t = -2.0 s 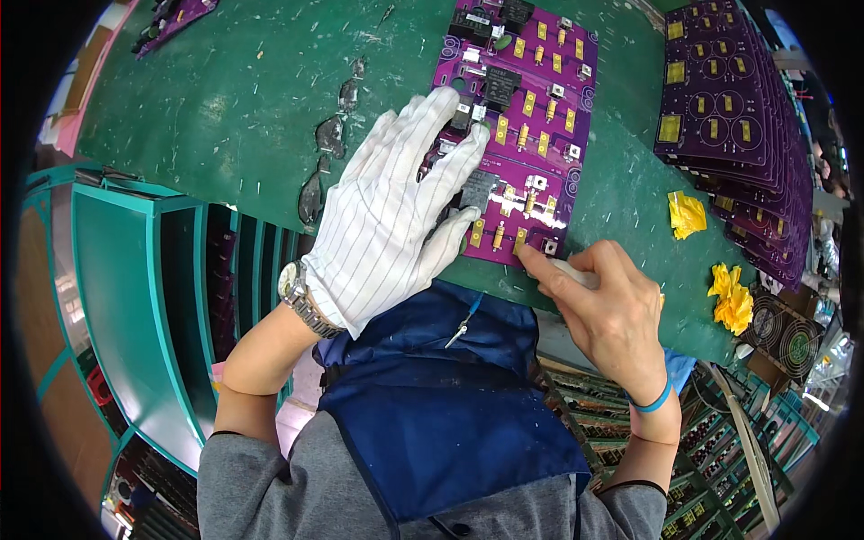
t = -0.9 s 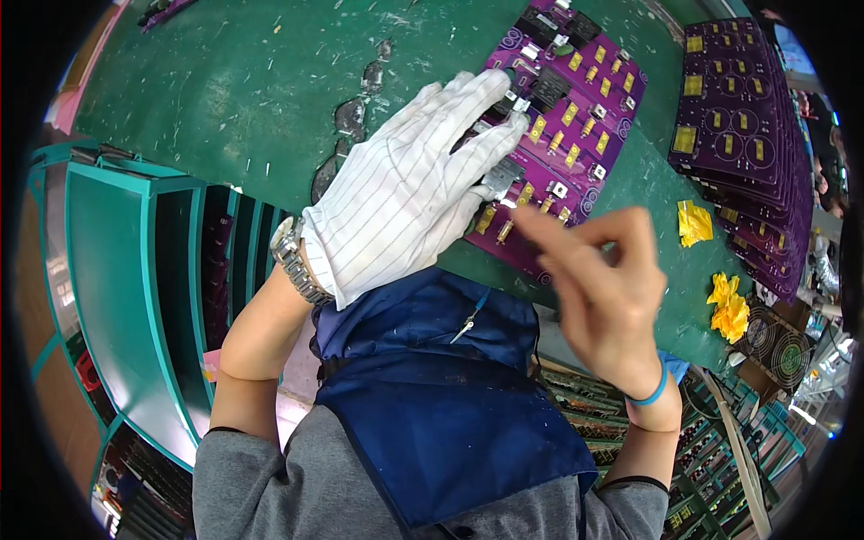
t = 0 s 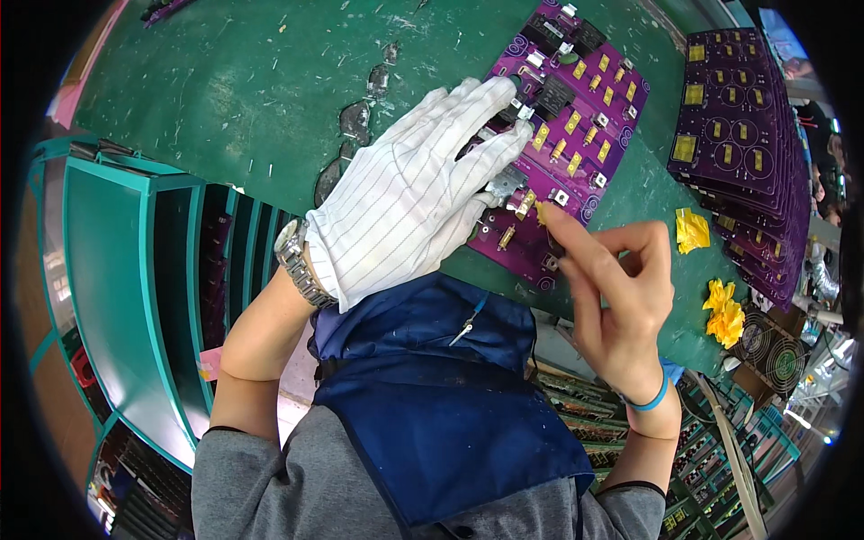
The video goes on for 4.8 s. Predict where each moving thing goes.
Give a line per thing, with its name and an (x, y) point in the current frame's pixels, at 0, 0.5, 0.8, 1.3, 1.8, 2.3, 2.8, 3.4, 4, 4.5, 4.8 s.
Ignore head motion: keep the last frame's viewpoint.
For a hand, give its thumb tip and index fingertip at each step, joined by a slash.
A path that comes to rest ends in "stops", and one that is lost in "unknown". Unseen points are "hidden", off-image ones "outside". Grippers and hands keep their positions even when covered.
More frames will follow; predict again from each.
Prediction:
purple circuit board: (555, 146) (543, 150) (558, 139) (548, 150) (552, 154) (553, 154) (555, 164) (550, 167) (545, 171) (539, 176) (539, 179)
small scraper blade: hidden hidden hidden hidden hidden hidden hidden hidden hidden (564, 198) (580, 206)
left hand: (468, 201)/(527, 127) (445, 228)/(498, 155) (459, 204)/(523, 130) (446, 212)/(513, 139) (447, 210)/(514, 139) (450, 209)/(516, 140) (439, 214)/(515, 147) unknown
right hand: (550, 263)/(531, 217) (525, 271)/(502, 226) (586, 254)/(584, 209) (535, 275)/(517, 228) (563, 281)/(549, 239) (562, 285)/(548, 247) (588, 232)/(577, 189) (586, 214)/(581, 172) (589, 199)/(578, 154) (574, 218)/(564, 177) (619, 227)/(612, 181)

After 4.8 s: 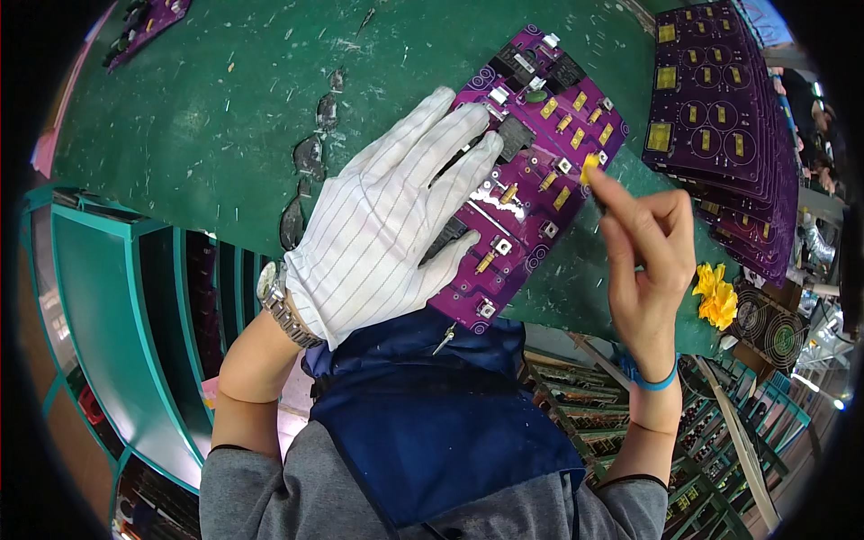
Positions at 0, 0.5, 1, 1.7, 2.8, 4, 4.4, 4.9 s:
purple circuit board: (508, 178) (509, 180) (487, 195) (488, 195) (491, 194) outside outside (156, 7)
purple circuit board: (701, 84) (701, 84) (701, 84) (701, 84) (701, 84) (701, 84) (701, 84) (711, 63)
small scraper blade: (555, 199) (583, 210) (609, 222) (536, 149) hidden (597, 264) (581, 263) (579, 259)
left hand: (444, 238)/(501, 140) (439, 230)/(498, 140) (474, 252)/(506, 134) (471, 243)/(502, 134) (471, 241)/(501, 132) outside unknown
right hand: (597, 216)/(584, 171) (599, 228)/(592, 192) (620, 227)/(624, 178) (552, 175)/(541, 136) (609, 181)/(602, 143) (590, 269)/(603, 238) (570, 270)/(589, 240) (563, 264)/(587, 236)

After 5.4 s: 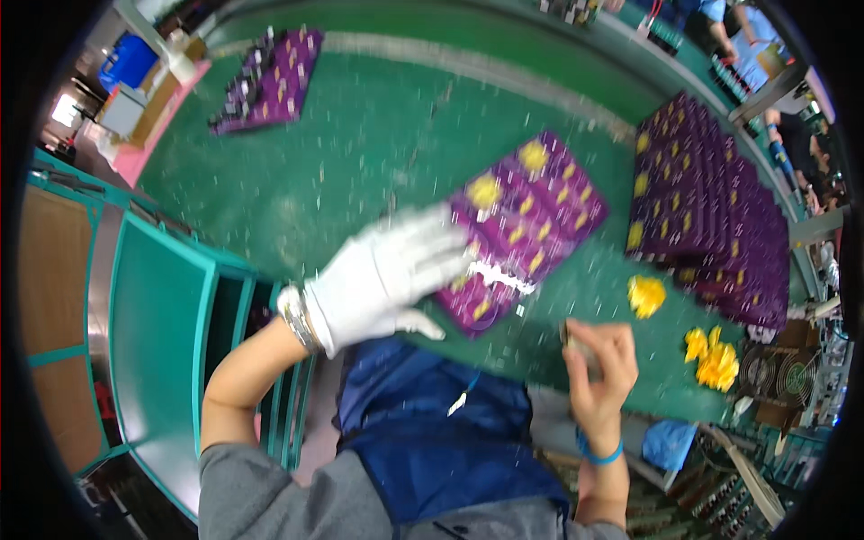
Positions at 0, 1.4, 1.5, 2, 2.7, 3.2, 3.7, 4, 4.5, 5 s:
purple circuit board: (506, 232) (492, 239) (495, 238) (496, 243) (502, 248) (502, 248) (503, 247) (502, 251) (480, 260) (481, 258)
small scraper blade: (572, 342) (506, 305) hidden hidden hidden hidden hidden (542, 305) hidden hidden
left hand: (438, 315)/(466, 239) (440, 253)/(416, 226) (439, 253)/(415, 227) (440, 256)/(416, 228) (443, 261)/(419, 232) (438, 256)/(418, 227) (435, 256)/(415, 228) (437, 258)/(416, 229) (400, 266)/(381, 221) (495, 310)/(483, 202)
right hand: (563, 350)/(570, 324) (515, 314)/(496, 280) (518, 310)/(499, 276) (499, 295)/(475, 262) (565, 258)/(547, 225) (569, 239)/(556, 211) (568, 277)/(554, 246) (556, 315)/(539, 283) (651, 311)/(651, 279) (572, 296)/(560, 263)

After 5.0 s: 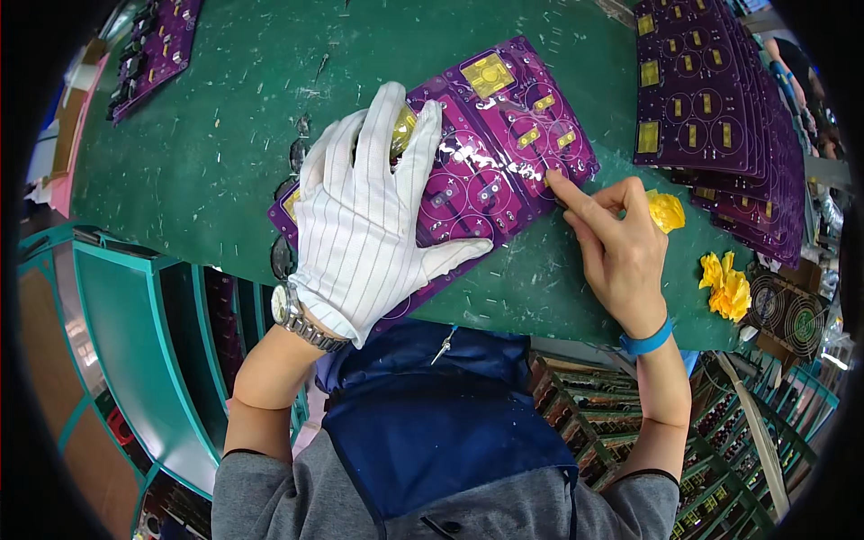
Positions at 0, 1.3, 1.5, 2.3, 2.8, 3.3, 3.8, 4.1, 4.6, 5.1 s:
purple circuit board: (439, 182) (430, 179) (434, 180) (453, 182) (459, 181) stops
small scraper blade: hidden hidden (549, 132) (482, 251) (470, 207) (458, 167) hidden hidden hidden (358, 214)
left hand: (470, 242)/(432, 101) (469, 248)/(431, 105) (470, 248)/(435, 107) (403, 274)/(322, 129) (383, 254)/(327, 185) (426, 224)/(364, 141) (426, 221)/(369, 143) (421, 227)/(355, 164) (422, 231)/(352, 175) (407, 254)/(339, 179)
right hand: (570, 214)/(552, 174) (565, 141)/(547, 99) (560, 144)/(542, 104) (487, 263)/(484, 224) (392, 237)/(364, 199) (472, 178)/(448, 138) (506, 131)/(472, 71) (458, 149)/(427, 108) (466, 149)/(428, 100) (387, 224)/(343, 193)

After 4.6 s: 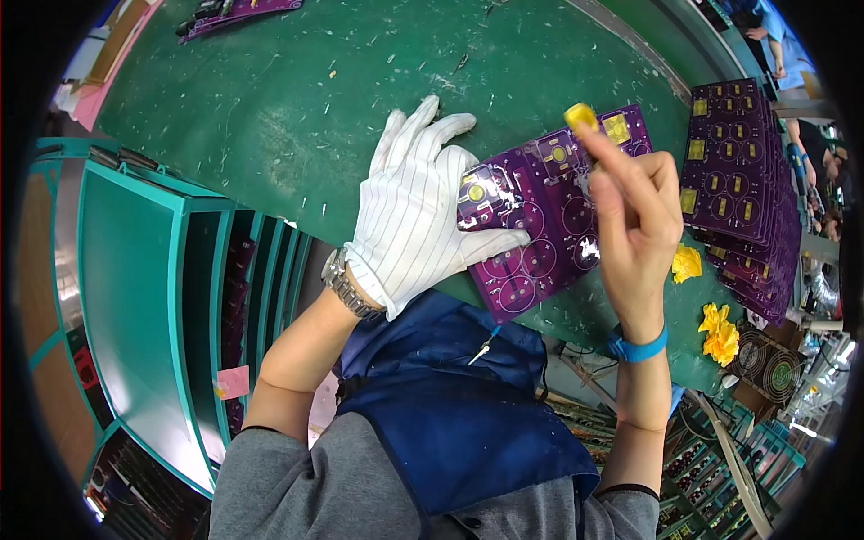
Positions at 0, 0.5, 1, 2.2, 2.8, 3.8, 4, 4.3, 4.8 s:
purple circuit board: (560, 207) (558, 205) (560, 210) (572, 221) (583, 166) (559, 161) (563, 163) (540, 173) (537, 177)
small scraper blade: hidden (468, 207) hidden hidden (650, 297) (543, 273) (581, 270) (578, 265) (573, 256)
left hand: (508, 237)/(462, 170) (490, 254)/(443, 171) (566, 247)/(541, 110) (557, 293)/(568, 168) (500, 149)/(505, 117) (507, 205)/(529, 185) (508, 207)/(528, 190) (488, 223)/(499, 210) (525, 196)/(562, 162)
right hand: (577, 180)/(571, 134) (489, 223)/(463, 185) (629, 160)/(625, 125) (673, 293)/(682, 267) (638, 289)/(653, 264) (550, 290)/(537, 249) (562, 278)/(545, 244) (685, 284)/(700, 254) (568, 263)/(560, 225)

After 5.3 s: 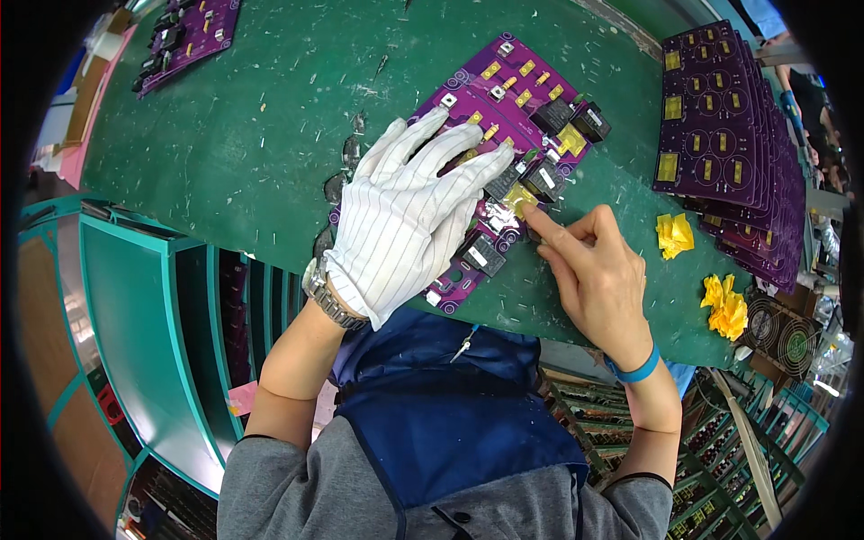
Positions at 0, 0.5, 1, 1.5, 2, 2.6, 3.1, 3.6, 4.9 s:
purple circuit board: (479, 167) (472, 179) (461, 188) (457, 185) (464, 187) (508, 153) (510, 163) stops
small scraper blade: (535, 236) (551, 217) (566, 198) (576, 199) (605, 238) (639, 290) (544, 290) (514, 281) (517, 243)
left hand: (463, 192)/(505, 151) (455, 211)/(492, 168) (495, 231)/(505, 159) (488, 224)/(502, 160) (495, 223)/(504, 156) (453, 126)/(512, 111) (453, 241)/(461, 170) (446, 237)/(449, 175) (440, 225)/(449, 176)
right hand: (546, 251)/(527, 212) (671, 258)/(676, 224) (571, 213)/(562, 175) (579, 211)/(568, 173) (672, 251)/(680, 216) (619, 293)/(640, 254) (548, 302)/(545, 275) (532, 304)/(513, 271) (531, 255)/(506, 217)

